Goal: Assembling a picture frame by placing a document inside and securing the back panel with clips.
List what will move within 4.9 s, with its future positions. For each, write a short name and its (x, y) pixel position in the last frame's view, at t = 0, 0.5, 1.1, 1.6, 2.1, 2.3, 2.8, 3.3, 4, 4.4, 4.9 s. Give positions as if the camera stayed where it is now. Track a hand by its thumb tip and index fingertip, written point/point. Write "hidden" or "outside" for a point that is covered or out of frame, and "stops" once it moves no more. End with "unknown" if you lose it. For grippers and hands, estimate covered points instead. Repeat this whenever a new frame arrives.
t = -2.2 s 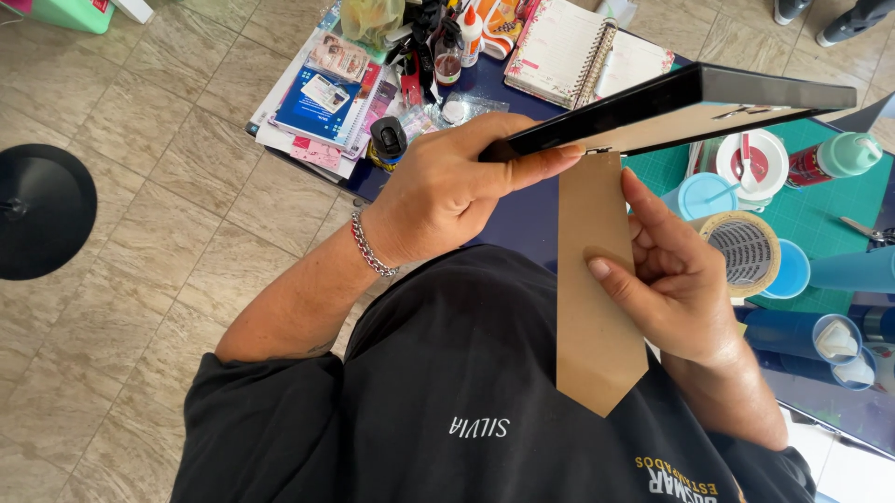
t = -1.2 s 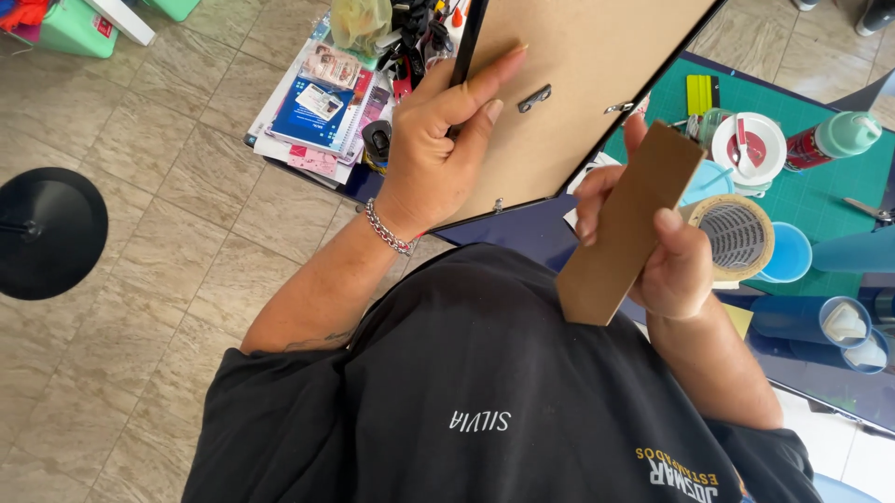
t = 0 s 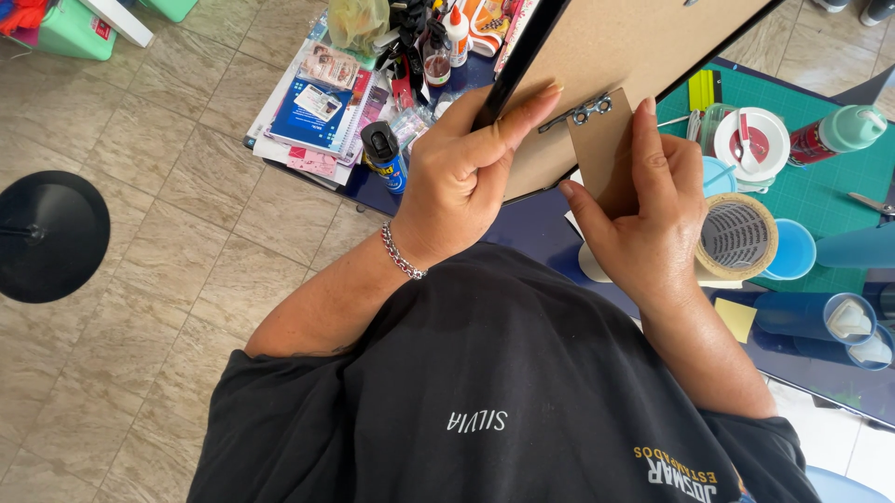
black picture frame with brown backing: (622, 35) (628, 43) (622, 54) (605, 75) (584, 84) (579, 78) (565, 76) (575, 80) (591, 75) stops
brown hinged easel stand: (611, 170) (610, 173) (607, 178) (605, 177) (604, 185) (600, 178) (613, 180) (578, 211) stops
left hand: (509, 124)/(550, 96) (511, 128)/(543, 101) (511, 132)/(538, 99) (505, 124)/(530, 76) (501, 117)/(519, 62) (502, 116)/(522, 66) (489, 108)/(509, 64) (493, 113)/(507, 66) (496, 117)/(520, 78) (501, 113)/(527, 71) (504, 112)/(530, 72)
right hand: (567, 184)/(652, 107) (569, 185)/(647, 114) (556, 189)/(646, 118) (552, 198)/(638, 112) (554, 205)/(631, 106) (552, 199)/(632, 103) (575, 192)/(647, 110) (582, 172)/(555, 184) (576, 177)/(557, 194) (574, 176)/(556, 193) (576, 176)/(563, 196)

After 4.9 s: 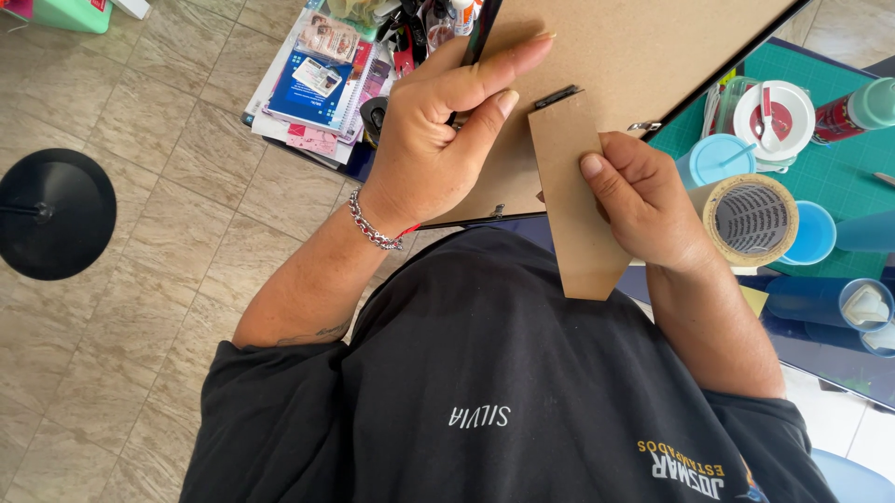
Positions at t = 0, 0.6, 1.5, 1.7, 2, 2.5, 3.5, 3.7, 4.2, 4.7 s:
black picture frame with brown backing: (613, 46) (636, 28) (646, 31) (655, 30) (645, 31) (623, 49) (685, 59) (698, 71) (673, 57) (661, 29)
brown hinged easel stand: (579, 196) (587, 200) (593, 194) (587, 192) (580, 192) (588, 195) (611, 235) (610, 234) (604, 221) (592, 199)
left hand: (508, 88)/(537, 43) (513, 92)/(566, 73) (519, 100)/(580, 90) (508, 100)/(564, 85) (504, 103)/(550, 84) (508, 87)/(530, 34) (542, 122)/(598, 116) (564, 136)/(593, 127) (541, 118)/(592, 116) (520, 100)/(569, 90)
right hand: (586, 157)/(571, 178) (597, 155)/(567, 168) (605, 162)/(577, 161) (599, 162)/(571, 160) (596, 162)/(573, 166) (594, 160)/(581, 152) (605, 170)/(581, 157) (603, 170)/(578, 166) (599, 163)/(575, 150) (594, 164)/(574, 142)

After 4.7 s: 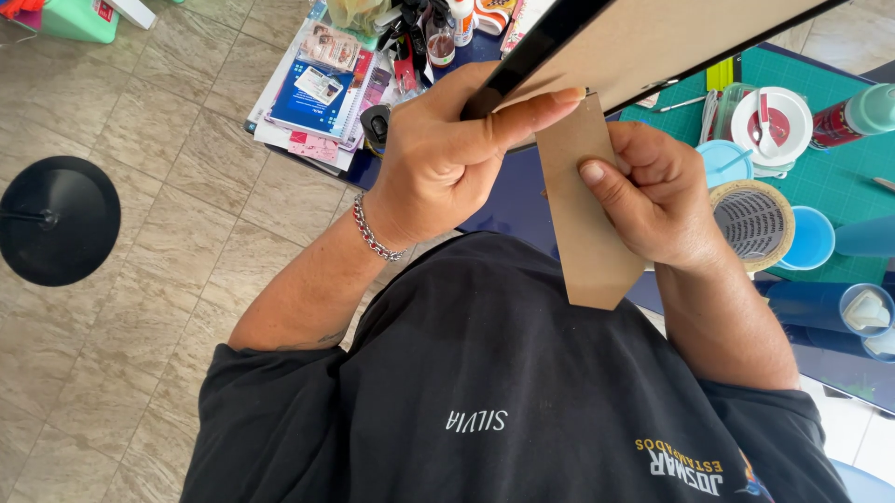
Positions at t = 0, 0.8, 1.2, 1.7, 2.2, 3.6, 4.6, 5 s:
black picture frame with brown backing: (650, 35) (559, 58) (583, 66) (587, 67) (601, 63) (624, 42) (623, 47) (623, 51)
brown hinged easel stand: (587, 203) (633, 221) (586, 186) (575, 172) (576, 172) (614, 162) stops
left hand: (514, 106)/(561, 95) (484, 76)/(494, 16) (501, 96)/(509, 39) (507, 111)/(527, 58) (513, 111)/(538, 66) (506, 121)/(553, 93) (513, 121)/(555, 97) (518, 121)/(552, 93)
right hand: (589, 167)/(570, 146) (666, 215)/(614, 144) (554, 203)/(612, 116) (547, 178)/(603, 116) (549, 182)/(605, 117) (579, 167)/(657, 104) stops

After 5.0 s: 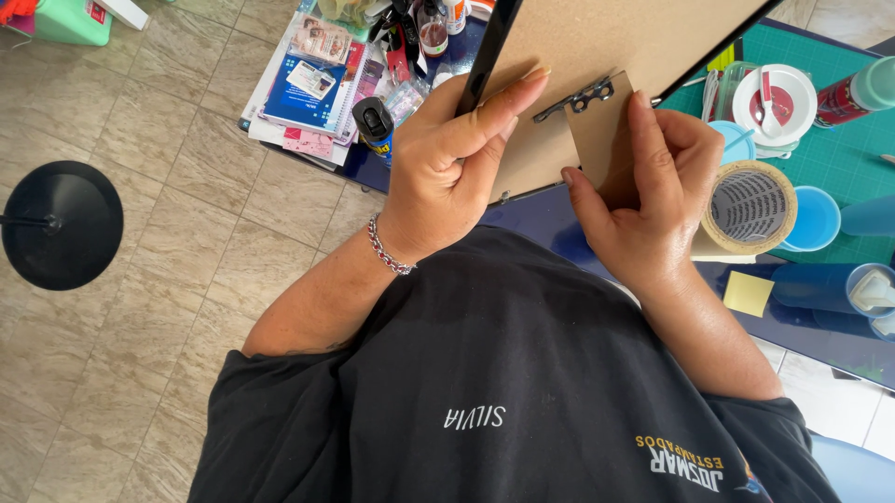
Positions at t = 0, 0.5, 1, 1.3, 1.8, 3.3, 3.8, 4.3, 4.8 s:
black picture frame with brown backing: (608, 35) (592, 49) (525, 105) (528, 116) (523, 122) stops
brown hinged easel stand: (608, 156) (610, 143) (567, 120) (565, 135) (567, 141) (576, 150) (574, 148) (608, 168) (565, 159)
left hand: (504, 112)/(537, 81) (508, 87)/(523, 25) (491, 58)/(492, 42) (491, 83)/(502, 48) (495, 84)/(506, 51) (497, 96)/(500, 75) stops
right hand: (569, 161)/(648, 97) (564, 155)/(647, 77) (541, 120)/(572, 53) (542, 140)/(559, 81) (546, 148)/(563, 86) (558, 155)/(560, 98) (562, 147)/(565, 93) (607, 144)/(577, 105) (544, 158)/(555, 103)

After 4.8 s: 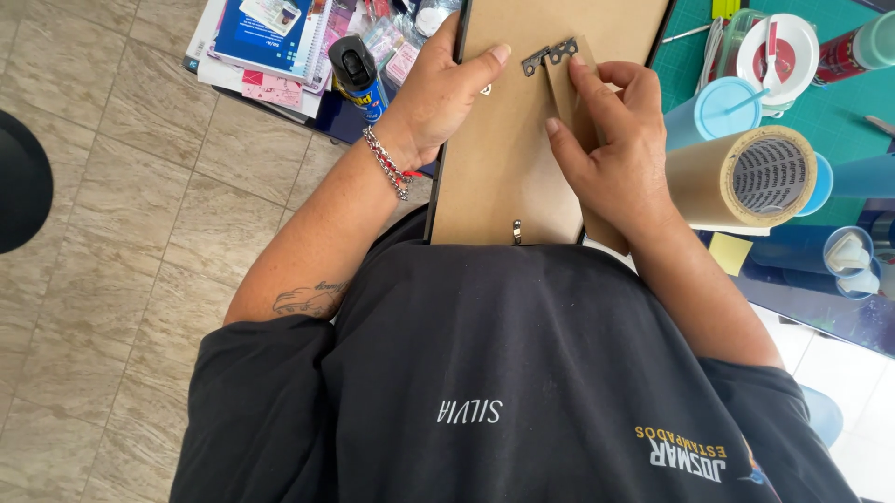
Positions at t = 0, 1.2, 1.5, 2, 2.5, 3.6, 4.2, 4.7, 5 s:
brown hinged easel stand: (582, 126) (583, 119) (584, 119) (585, 122) (585, 125) (595, 155) stops
left hand: (505, 48)/(510, 22) (506, 46)/(511, 21) (504, 47)/(509, 22) (506, 48)/(511, 21) (508, 49)/(511, 25) (510, 56)/(516, 25) (519, 56)/(523, 24) stops
right hand: (556, 123)/(576, 59) (558, 118)/(577, 53) (559, 118)/(575, 53) (559, 117)/(572, 56) (561, 122)/(574, 59) (602, 108)/(604, 61) (608, 97)/(609, 58) stops

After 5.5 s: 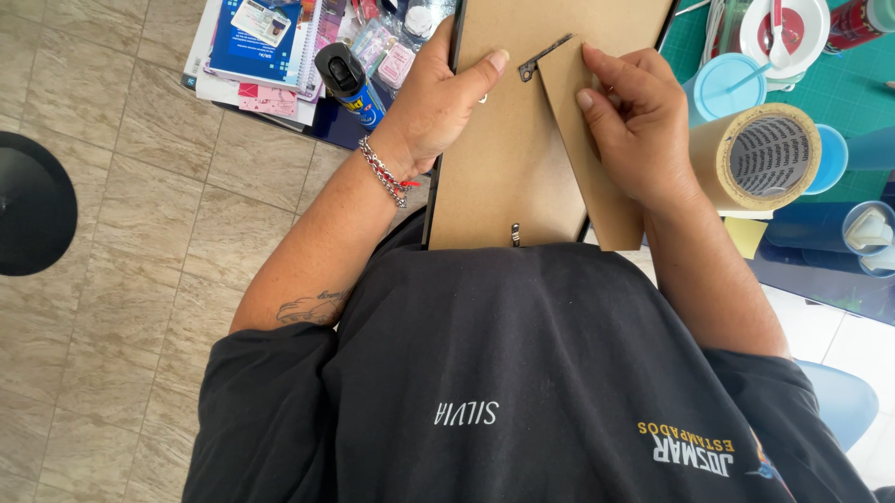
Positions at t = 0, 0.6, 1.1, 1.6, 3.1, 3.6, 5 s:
black picture frame with brown backing: (534, 89) (533, 90) (538, 84) (535, 91) (539, 36) (536, 23) (525, 10)
brown hinged easel stand: (586, 147) (578, 150) (583, 143) (577, 149) (565, 109) (563, 103) (545, 106)
left hand: (502, 54)/(504, 21) (504, 56)/(505, 24) (504, 54)/(506, 24) (504, 62)/(506, 26) (486, 44)/(490, 6) (482, 28)/outside (454, 17)/outside
right hand: (586, 92)/(589, 48) (580, 100)/(585, 57) (549, 107)/(589, 42) (542, 114)/(586, 48) (524, 102)/(575, 27) (523, 88)/(572, 11) (507, 93)/outside

